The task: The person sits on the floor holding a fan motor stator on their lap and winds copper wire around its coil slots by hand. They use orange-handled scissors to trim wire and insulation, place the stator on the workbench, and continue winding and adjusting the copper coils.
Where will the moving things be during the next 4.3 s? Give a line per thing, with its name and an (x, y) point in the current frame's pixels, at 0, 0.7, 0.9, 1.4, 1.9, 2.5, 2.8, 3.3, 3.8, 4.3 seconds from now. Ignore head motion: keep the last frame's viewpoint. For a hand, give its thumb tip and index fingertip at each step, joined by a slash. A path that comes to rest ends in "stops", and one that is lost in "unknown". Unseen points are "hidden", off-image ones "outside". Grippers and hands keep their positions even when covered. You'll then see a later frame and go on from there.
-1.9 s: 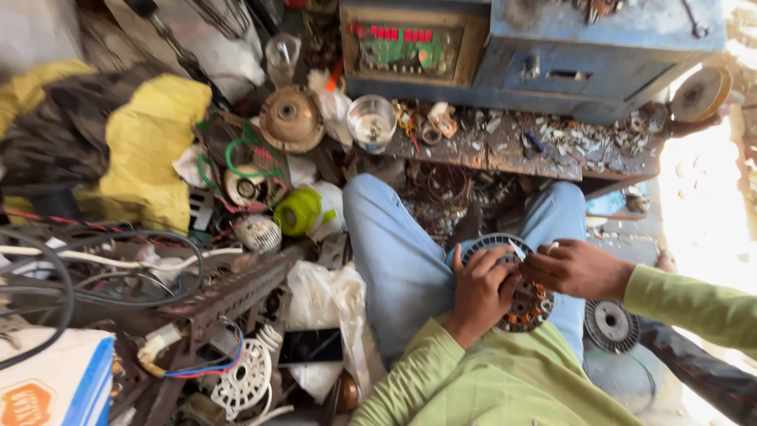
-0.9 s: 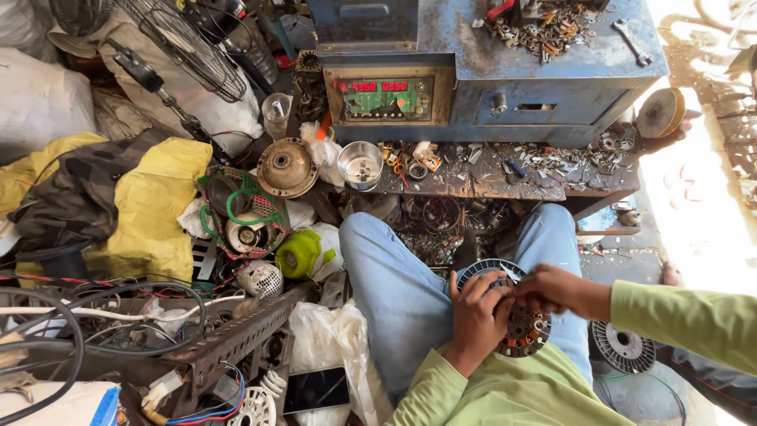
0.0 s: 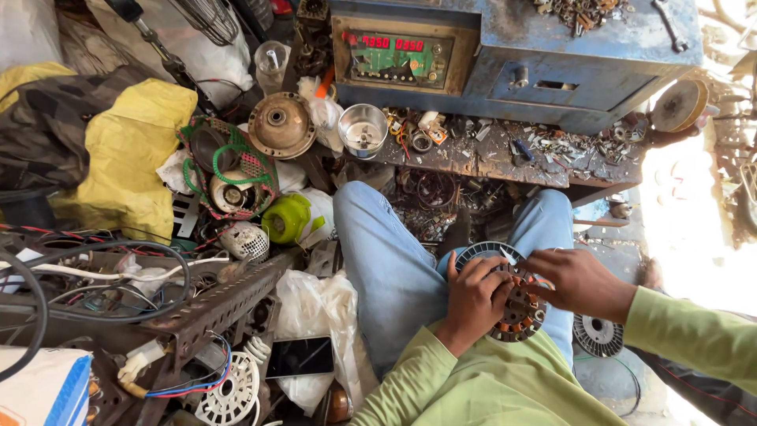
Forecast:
copper-wound fan motor stator: (511, 308) (509, 309) (510, 308) (511, 311) (514, 313) (508, 309) (521, 305) (534, 302) stops
orange-handled scissors: (510, 258) (510, 258) (510, 258) (510, 258) (510, 258) (510, 258) (510, 258) (535, 280) (571, 283) (571, 288)
right hand: (526, 284)/(523, 272) (521, 292)/(517, 279) (519, 283)/(517, 284) (521, 289)/(516, 281) (527, 292)/(518, 282) (520, 281)/(515, 290) (560, 260)/(555, 257) (553, 298)/(551, 278) (593, 280)/(585, 274) (582, 300)/(585, 288)

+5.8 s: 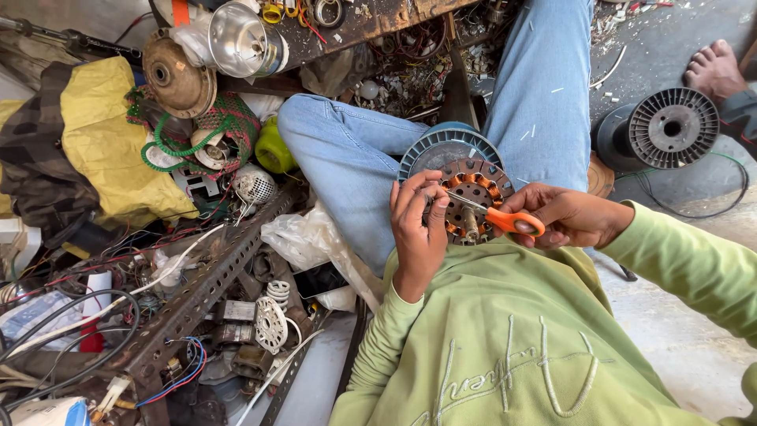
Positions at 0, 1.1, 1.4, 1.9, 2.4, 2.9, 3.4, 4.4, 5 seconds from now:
copper-wound fan motor stator: (473, 201) (470, 200) (456, 202) (446, 194) (447, 187) stops
orange-handled scissors: (497, 217) (551, 169) (524, 167) (499, 173) (510, 175) stops
left hand: (445, 194)/(443, 194) (475, 220)/(474, 201) (459, 207)/(457, 196) (452, 196)/(452, 181) (453, 227)/(436, 209) (465, 210)/(464, 205) (456, 203)/(455, 198) (464, 197)/(466, 189) (458, 196)/(460, 189)
right hand: (522, 229)/(503, 235) (557, 192)/(561, 167) (530, 188)/(534, 167) (502, 187)/(504, 171) (491, 200)/(488, 185) (498, 195)/(499, 190) (494, 196)/(494, 189) outside outside

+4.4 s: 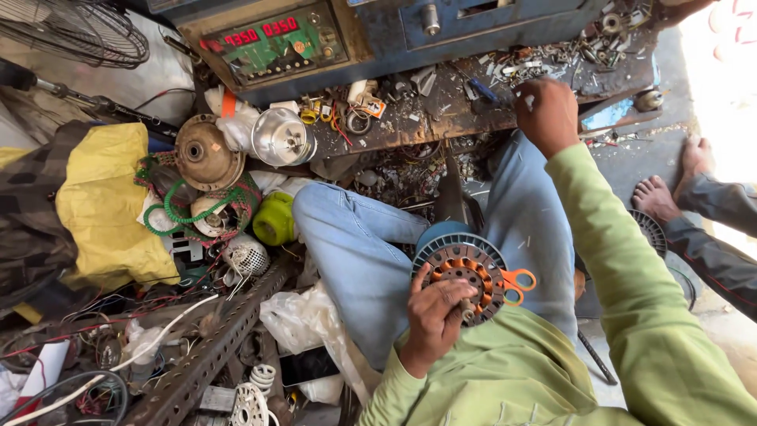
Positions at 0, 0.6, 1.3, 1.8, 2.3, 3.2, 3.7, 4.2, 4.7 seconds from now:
left hand: (470, 299)/(472, 291) (464, 297)/(466, 291) (470, 311)/(459, 297) (464, 319)/(453, 313) (459, 329)/(451, 326) stops
right hand: (518, 101)/(514, 93) (496, 102)/(500, 96) (481, 313)/(484, 294) (498, 153)/(499, 146) (482, 89)/(483, 81) (480, 322)/(474, 312) (474, 321)/(468, 311) (474, 315)/(470, 304) (472, 320)/(465, 309)

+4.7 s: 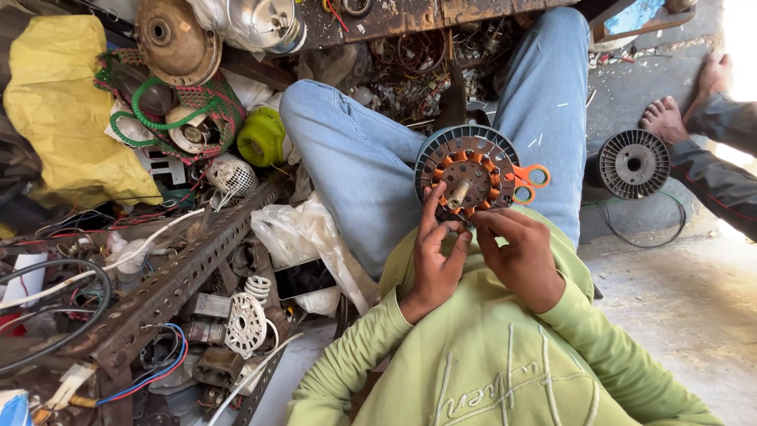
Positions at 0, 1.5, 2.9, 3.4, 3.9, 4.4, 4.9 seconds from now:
small razor blade: (468, 221) (470, 225) (495, 202) (484, 210) (479, 217) (481, 213) (490, 207)
left hand: (466, 234)/(465, 230) (467, 232)/(465, 232) (478, 215)/(472, 210) (472, 216)/(467, 215) stops
right hand: (483, 224)/(477, 213) (488, 232)/(482, 217) (507, 211)/(507, 197) (495, 214)/(493, 202) (491, 219)/(487, 209) (494, 219)/(490, 207) (498, 212)/(495, 203)

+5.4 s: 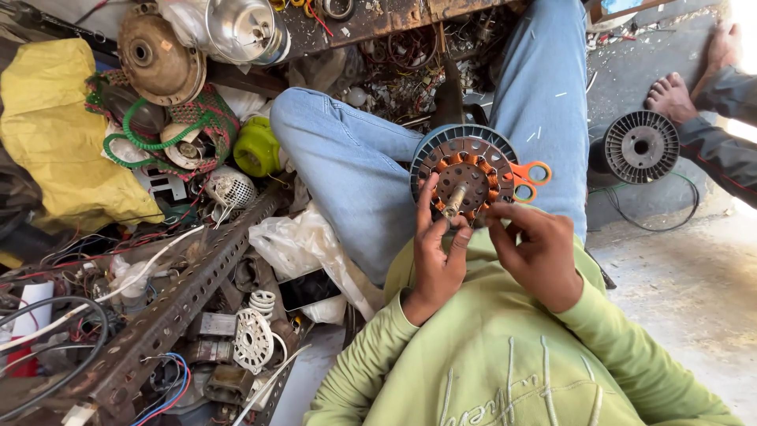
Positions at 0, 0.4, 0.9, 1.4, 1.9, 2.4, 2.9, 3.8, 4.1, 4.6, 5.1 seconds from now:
copper-wound fan motor stator: (466, 183) (466, 186) (468, 182) (466, 186) (468, 180) (467, 184) (461, 192) (466, 31) (481, 43) outside outside
blue plastic spool: (462, 147) (462, 147) (462, 147) (462, 147) (462, 147) (462, 147) (459, 168) (463, 63) (476, 58) outside outside
orange-handled scissors: (525, 176) (525, 176) (525, 176) (525, 176) (525, 176) (525, 176) (518, 179) hidden hidden hidden outside
small razor blade: (485, 213) (474, 220) (486, 212) (486, 218) (559, 101) outside hidden hidden hidden hidden hidden
left hand: (468, 226)/(463, 227) (470, 226)/(465, 228) (471, 228)/(465, 230) (467, 227)/(462, 229) (456, 229)/(439, 214) (453, 219)/(444, 216) (420, 197)/(413, 174) (415, 27)/(420, 22) (427, 39)/(428, 25) outside outside
right hand: (490, 227)/(486, 216) (490, 220)/(486, 211) (497, 222)/(492, 210) (497, 225)/(494, 218) (568, 98)/(575, 80) outside (514, 187)/(507, 148) (514, 23)/(502, 37) (533, 40)/(516, 42) outside outside

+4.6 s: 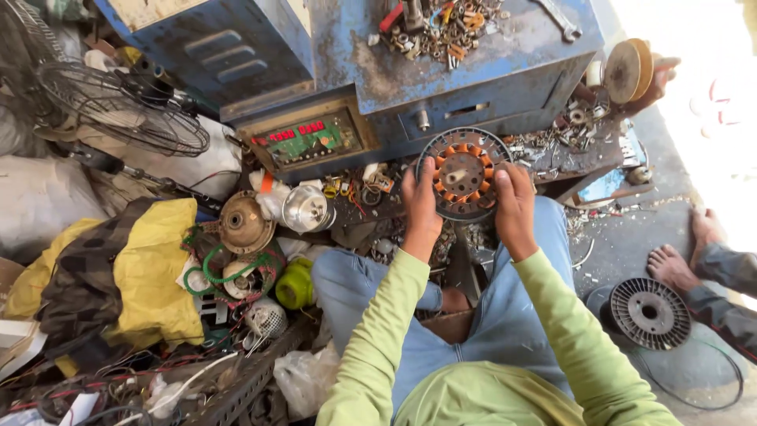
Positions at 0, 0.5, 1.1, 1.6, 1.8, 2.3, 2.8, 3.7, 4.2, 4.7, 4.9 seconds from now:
copper-wound fan motor stator: (464, 173) (454, 160) (452, 171) (452, 182) (450, 173) (454, 160) (443, 176) stops
blue plastic spool: (465, 181) (458, 177) (460, 176) (459, 181) (456, 174) (462, 168) (451, 194) stops
orange-handled scissors: hidden (495, 147) (522, 184) (516, 158) (516, 175) stops
left hand: (426, 161)/(431, 158) (417, 149)/(417, 144) (413, 158)/(414, 153) (419, 160)/(418, 153) (416, 159)/(415, 153) (416, 157)/(413, 148) (423, 227)/(409, 208) (424, 289)/(426, 286) (433, 302)/(435, 303) (446, 312)/(447, 312) (441, 316)/(441, 314)
right hand: (501, 172)/(494, 168) (500, 159)/(502, 143) (538, 171)/(538, 166) (532, 156)/(530, 151) (502, 172)/(506, 154) (501, 167)/(500, 147) (524, 224)/(537, 214) (616, 339)/(619, 335) (567, 418)/(569, 419) (564, 407)/(568, 408) (571, 399)/(577, 397)

